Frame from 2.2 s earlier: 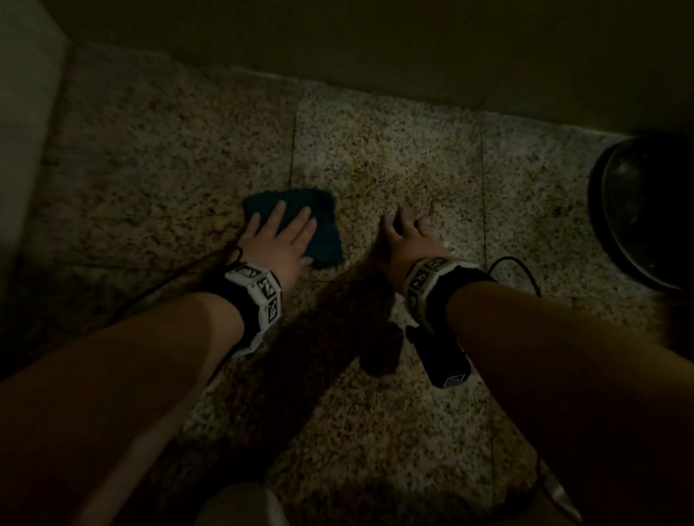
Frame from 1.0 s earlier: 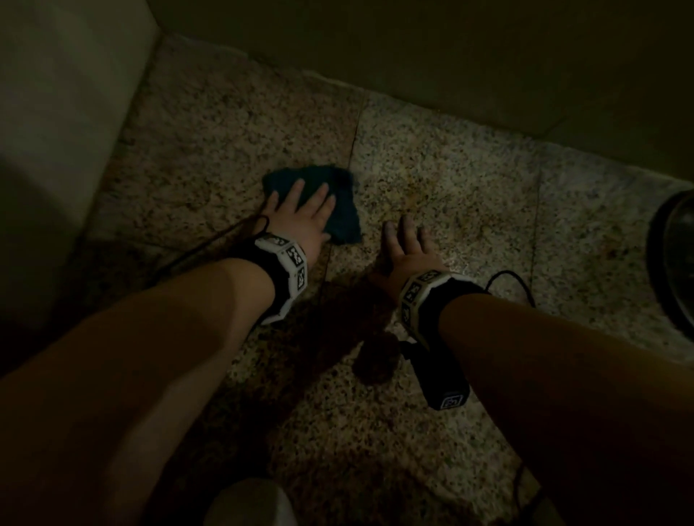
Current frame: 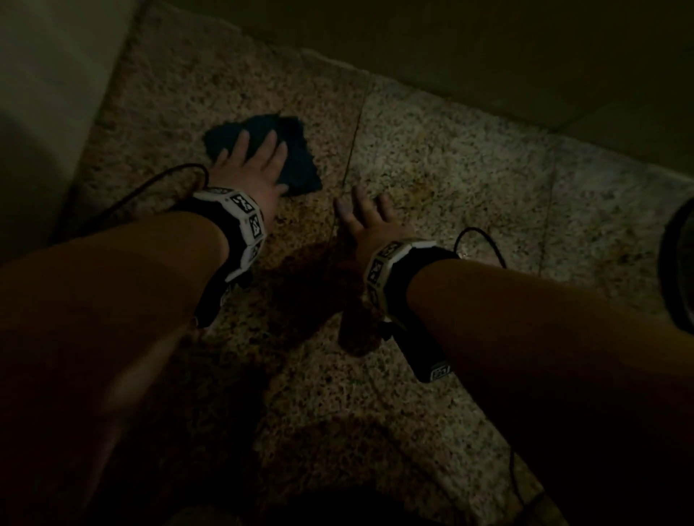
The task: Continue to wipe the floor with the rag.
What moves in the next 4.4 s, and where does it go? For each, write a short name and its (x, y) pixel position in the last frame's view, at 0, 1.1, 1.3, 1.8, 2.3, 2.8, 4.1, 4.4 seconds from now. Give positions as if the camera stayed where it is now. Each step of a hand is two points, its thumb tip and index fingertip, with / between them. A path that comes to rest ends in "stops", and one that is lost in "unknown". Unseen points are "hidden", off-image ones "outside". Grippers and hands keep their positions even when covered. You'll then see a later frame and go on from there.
teal rag: (264, 154) (212, 158) (212, 134) (143, 231) (137, 171) (149, 128) (223, 174) (232, 75)
left hand: (288, 182)/(283, 144) (236, 188)/(230, 149) (238, 164)/(229, 126) (158, 267)/(157, 231) (165, 203)/(154, 163) (177, 151)/(158, 114) (230, 226)/(242, 195) (249, 111)/(247, 79)
right hand: (356, 274)/(338, 205) (314, 255)/(314, 193) (315, 256)/(313, 193) (304, 246)/(306, 190) (296, 254)/(297, 192) (286, 180)/(306, 124) (343, 208)/(359, 144) (373, 211)/(356, 145)

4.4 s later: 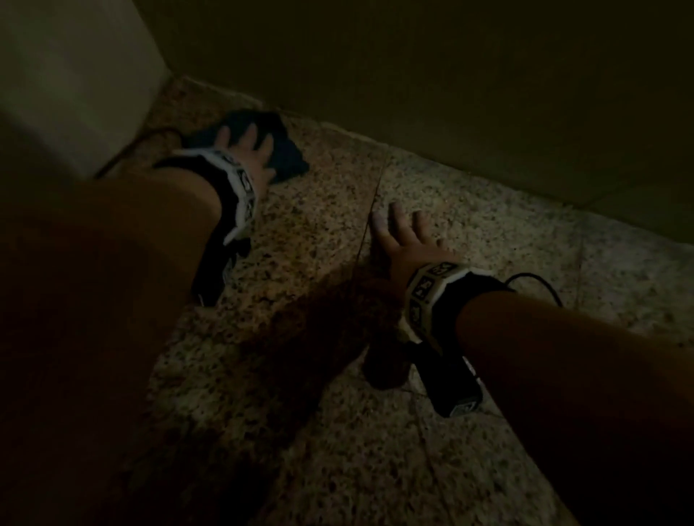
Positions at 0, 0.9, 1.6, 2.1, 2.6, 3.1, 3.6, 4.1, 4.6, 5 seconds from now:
teal rag: (249, 144) (297, 267) (337, 159) (345, 274) (384, 193) (394, 219) (392, 271) (435, 185) (436, 294) (448, 280)
left hand: (263, 179)/(264, 147) (313, 299)/(319, 255) (360, 192)/(356, 156) (364, 309)/(368, 267) (399, 228)/(406, 187) (412, 252)/(413, 215) (406, 303)/(413, 264) (444, 222)/(446, 191) (443, 333)/(456, 290) (459, 312)/(468, 275)
right hand: (388, 285)/(372, 216) (391, 306)/(407, 233) (395, 304)/(407, 231) (436, 331)/(442, 257) (451, 339)/(438, 261) (447, 339)/(438, 259) (459, 338)/(478, 267) (469, 350)/(484, 270) (494, 343)/(517, 275) (507, 355)/(528, 288)

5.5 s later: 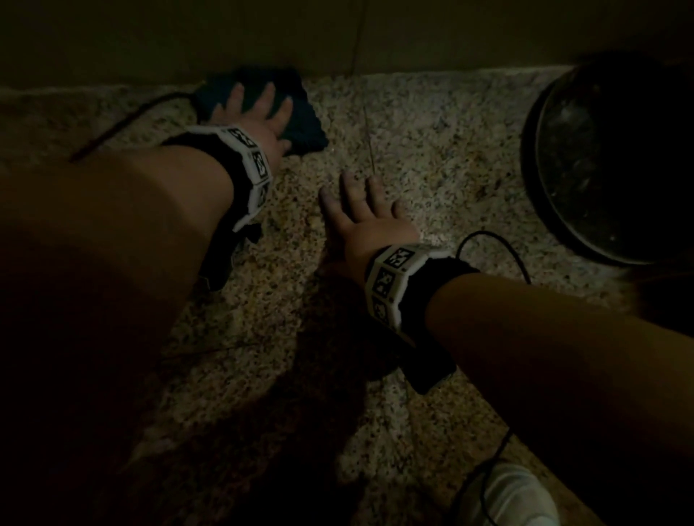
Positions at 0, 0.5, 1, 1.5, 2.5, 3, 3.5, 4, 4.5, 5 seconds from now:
teal rag: (261, 111) (269, 201) (293, 175) (320, 110) (354, 200) (355, 190) (390, 102) (383, 197) (413, 131) (434, 112)
left hand: (289, 143)/(286, 102) (298, 238)/(294, 189) (318, 203)/(316, 160) (350, 141)/(344, 100) (377, 235)/(371, 195) (374, 221)/(376, 182) (410, 136)/(411, 101) (396, 232)/(401, 194) (428, 162)/(432, 127) (445, 149)/(450, 114)
right hand: (322, 269)/(323, 190) (356, 251)/(332, 196) (412, 241)/(420, 168) (412, 242)/(419, 169) (407, 239)/(418, 166) (423, 238)/(433, 171) (422, 238)/(434, 171) (443, 236)/(470, 168) stops

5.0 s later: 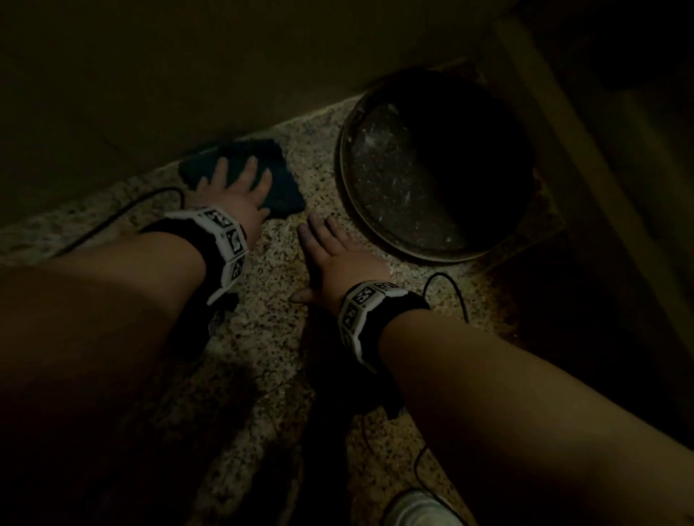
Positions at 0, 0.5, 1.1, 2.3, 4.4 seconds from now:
teal rag: (243, 178) (249, 258) (296, 151) (263, 252) (397, 181)
left hand: (266, 209)/(265, 171) (271, 289)/(272, 249) (312, 187)/(319, 145) (245, 270)/(245, 253) (379, 162)/(368, 150)
right hand: (292, 296)/(298, 222) (348, 304)/(337, 241) (349, 305)/(337, 244) (337, 310)/(334, 236) (438, 168)/(453, 146)

